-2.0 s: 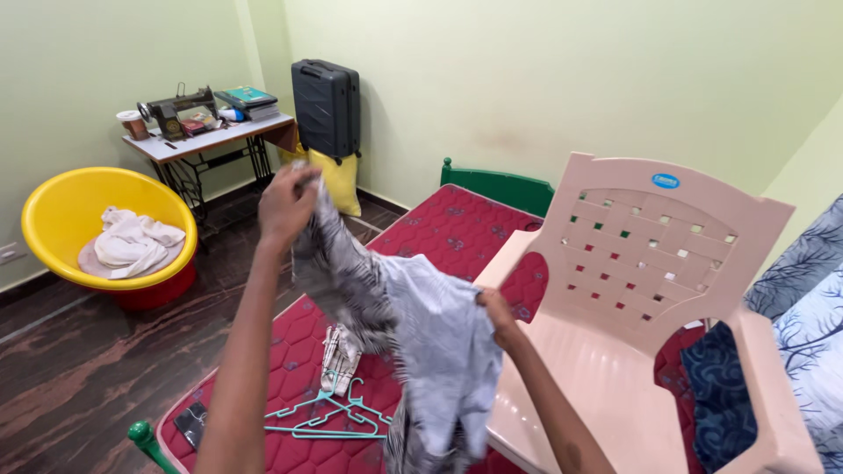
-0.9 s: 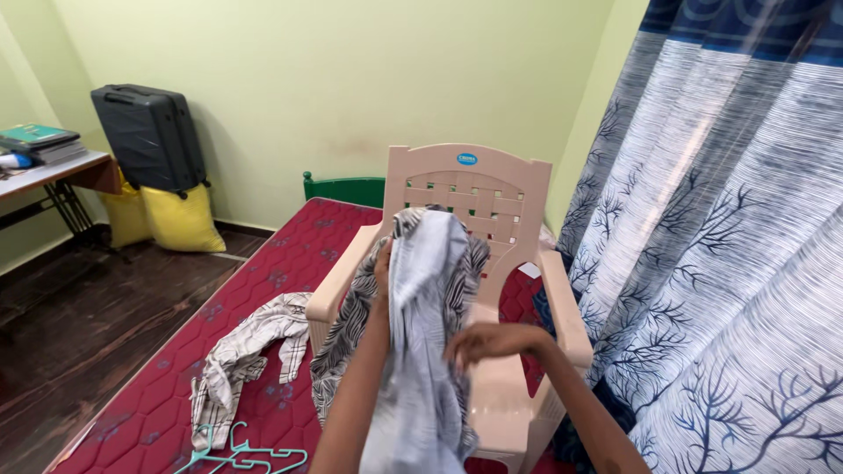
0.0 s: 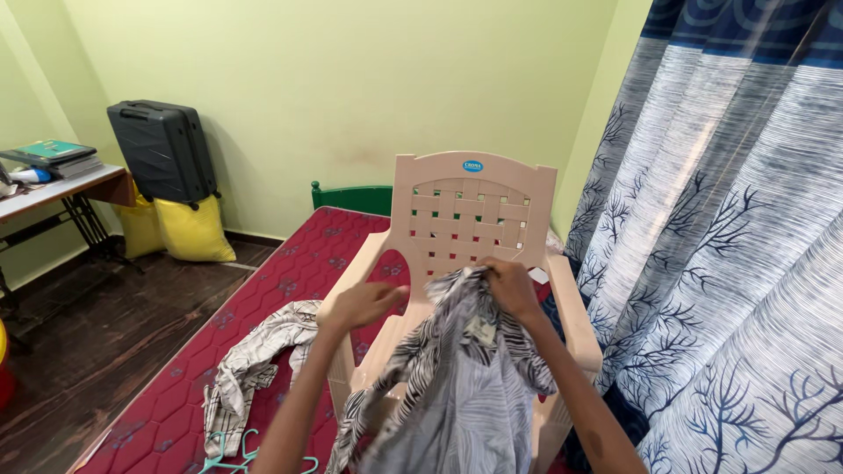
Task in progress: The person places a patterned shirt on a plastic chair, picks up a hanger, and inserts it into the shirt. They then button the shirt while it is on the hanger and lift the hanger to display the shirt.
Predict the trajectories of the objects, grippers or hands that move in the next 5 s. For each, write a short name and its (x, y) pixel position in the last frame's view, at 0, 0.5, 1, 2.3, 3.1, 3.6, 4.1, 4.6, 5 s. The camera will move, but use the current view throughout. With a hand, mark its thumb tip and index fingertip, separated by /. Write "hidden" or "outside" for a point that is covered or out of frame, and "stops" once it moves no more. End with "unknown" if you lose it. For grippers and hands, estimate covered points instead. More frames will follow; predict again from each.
black-and-white leaf-patterned shirt: (454, 382) (454, 398) (462, 382) (440, 397) (446, 342) (456, 332) (443, 343) (445, 365) (444, 375)
left hand: (402, 295)/(381, 303) (446, 291)/(451, 277) (408, 275)/(415, 265) (407, 315)/(385, 316) (443, 245)/(447, 247) (446, 273)/(443, 273) (431, 319)/(435, 317) (425, 338)/(424, 316) (430, 305)/(427, 274)
right hand: (487, 270)/(479, 264) (471, 327)/(478, 311) (535, 300)/(547, 273) (494, 331)/(500, 326) (496, 269)/(509, 267) (475, 261)/(485, 263) (460, 319)/(463, 309) (466, 329)/(483, 299) (471, 301)/(481, 270)

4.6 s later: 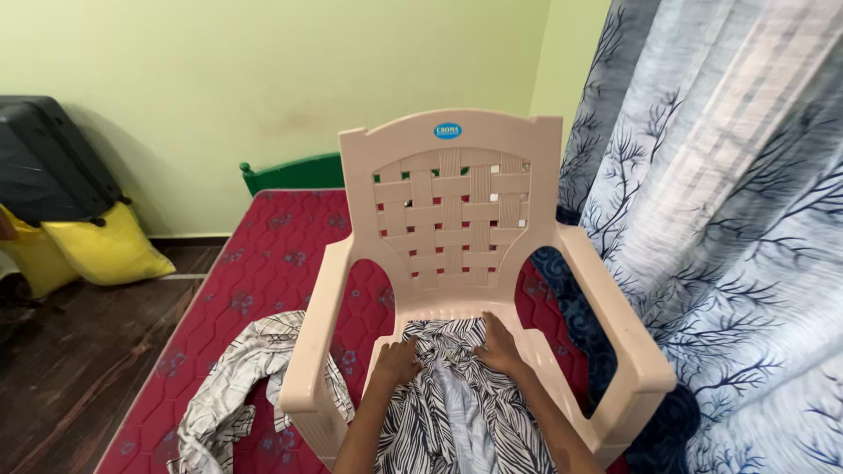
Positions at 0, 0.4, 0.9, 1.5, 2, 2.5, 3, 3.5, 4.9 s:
black-and-white leaf-patterned shirt: (454, 402) (461, 433) (466, 455) (472, 425) (463, 401) (462, 395) (457, 370) (461, 398) (479, 429)
left hand: (422, 365)/(414, 336) (424, 342)/(411, 303) (383, 449)/(371, 438) (349, 358)/(343, 356) (363, 379)/(347, 372) (394, 354)/(382, 343) (409, 346)/(388, 316) (401, 350)/(393, 307) outside
right hand: (470, 347)/(483, 305) (474, 323)/(481, 281) (541, 415)/(547, 400) (551, 344)/(558, 344) (547, 351)/(558, 337) (503, 341)/(516, 326) (489, 331)/(502, 296) (481, 328)/(486, 286) outside

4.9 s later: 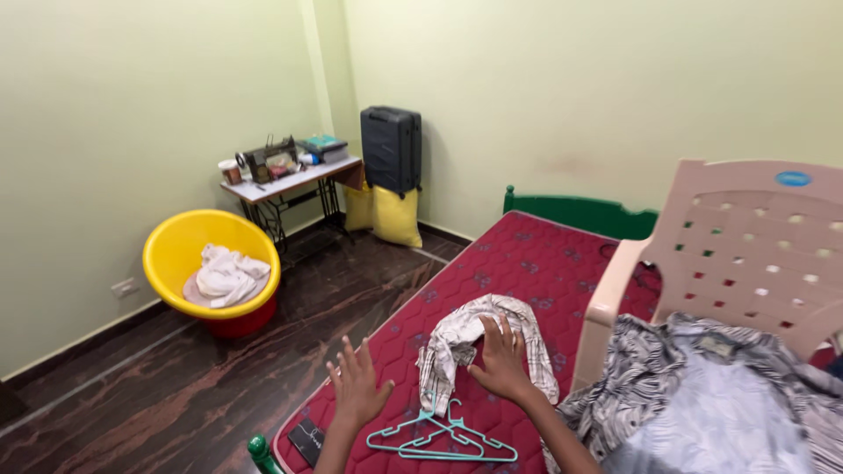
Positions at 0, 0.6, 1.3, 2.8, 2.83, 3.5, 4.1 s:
teal plastic hanger: (421, 436) (421, 436) (424, 473) (707, 366) (716, 362) (719, 322) (704, 323)
left hand: (392, 380)/(360, 337) outside outside (585, 345)/(591, 356) (596, 342)/(600, 351) (647, 285)/(639, 286) (635, 281)/(630, 286)
right hand: (468, 368)/(484, 315) outside/(488, 471) outside (778, 437)/(799, 421) (790, 440)/(811, 419) (832, 449)/(828, 428) (763, 371)/(777, 376)

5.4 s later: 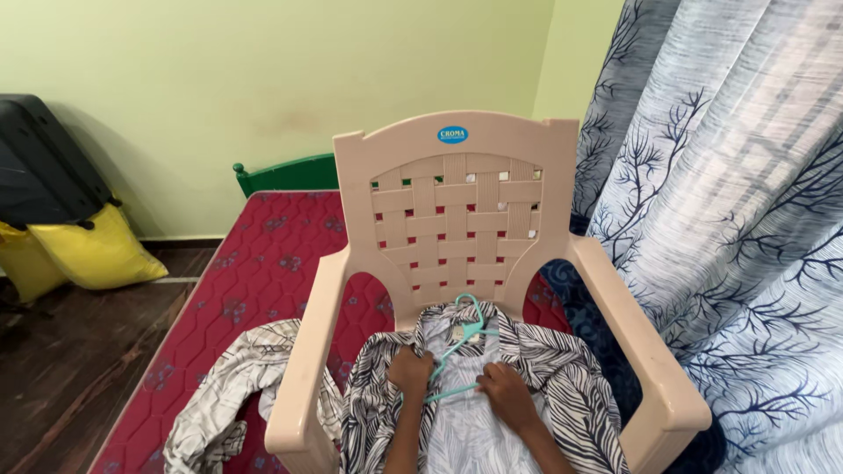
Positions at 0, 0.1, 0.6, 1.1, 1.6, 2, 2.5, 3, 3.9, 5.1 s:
black-and-white leaf-patterned shirt: (472, 402) (466, 403) (467, 417) (470, 407) (473, 413) (470, 403) (477, 403) (478, 400) (472, 405) (473, 422)
teal plastic hanger: (469, 358) (469, 355) (468, 361) (464, 347) (469, 360) (469, 360) (462, 359) (465, 330) (453, 338) (453, 338)
left hand: (429, 349)/(410, 350) (415, 344)/(402, 345) (404, 352)/(395, 344) (453, 389)/(438, 363) (443, 409)/(444, 390) (460, 430)/(469, 421) (469, 417)/(461, 384) (468, 425)/(476, 412) (427, 351)/(397, 340) (440, 375)/(437, 367)
right hand: (474, 389)/(479, 382) (478, 385)/(481, 381) (477, 385)/(480, 383) (453, 386)/(454, 371) (506, 386)/(506, 359) (486, 368)/(490, 342) (464, 345)/(469, 342) (469, 307)/(474, 306) (501, 342)/(505, 326) (478, 389)/(490, 371)

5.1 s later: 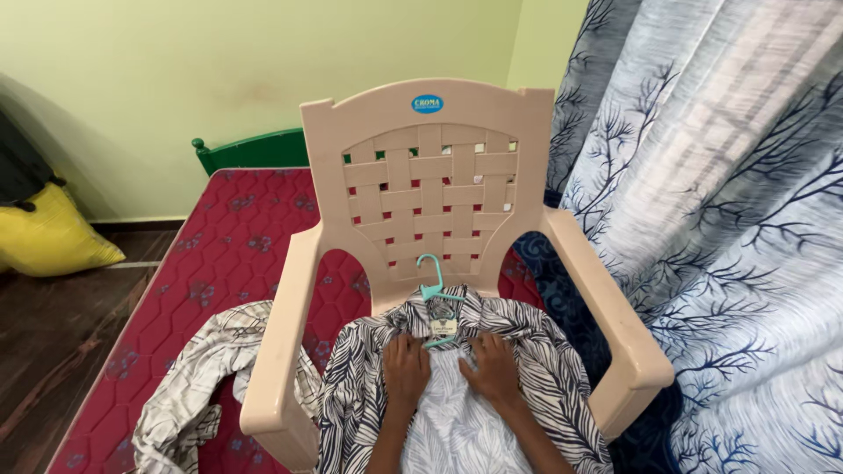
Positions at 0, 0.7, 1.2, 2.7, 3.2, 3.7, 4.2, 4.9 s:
black-and-white leaf-patterned shirt: (454, 392) (449, 374) (448, 382) stops
left hand: (423, 348)/(420, 341) (435, 334)/(423, 336) (431, 338)/(424, 337) (432, 333)/(423, 335) (425, 339)/(424, 342) (438, 330)/(436, 335) stops
right hand: (460, 360)/(472, 342) (455, 328)/(459, 331) (456, 330)/(451, 331) (458, 331)/(458, 333) (452, 335)/(452, 337) (445, 335)/(446, 335) (445, 334)/(448, 338) (446, 333)/(444, 328)

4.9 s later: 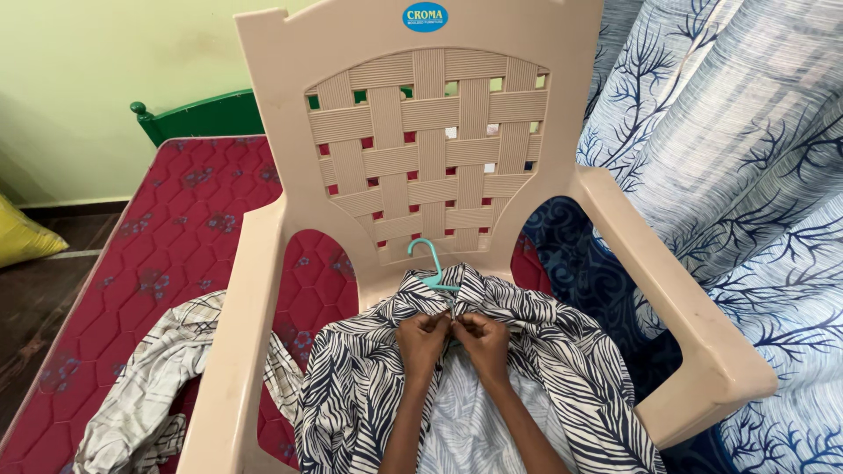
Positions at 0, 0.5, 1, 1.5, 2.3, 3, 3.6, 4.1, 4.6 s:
left hand: (446, 315)/(442, 319) (445, 310)/(444, 321) (439, 316)/(432, 331) (437, 313)/(440, 323) (439, 368)/(432, 369) (462, 346)/(465, 348) (465, 347)/(467, 353) (469, 351)/(468, 344) (465, 344)/(466, 344)
right hand: (457, 322)/(455, 317) (455, 321)/(454, 315) (451, 322)/(455, 323) (465, 314)/(461, 314) (493, 349)/(496, 343) (473, 351)/(470, 349) (478, 351)/(474, 350) (484, 348)/(476, 345) (475, 355)/(472, 347)

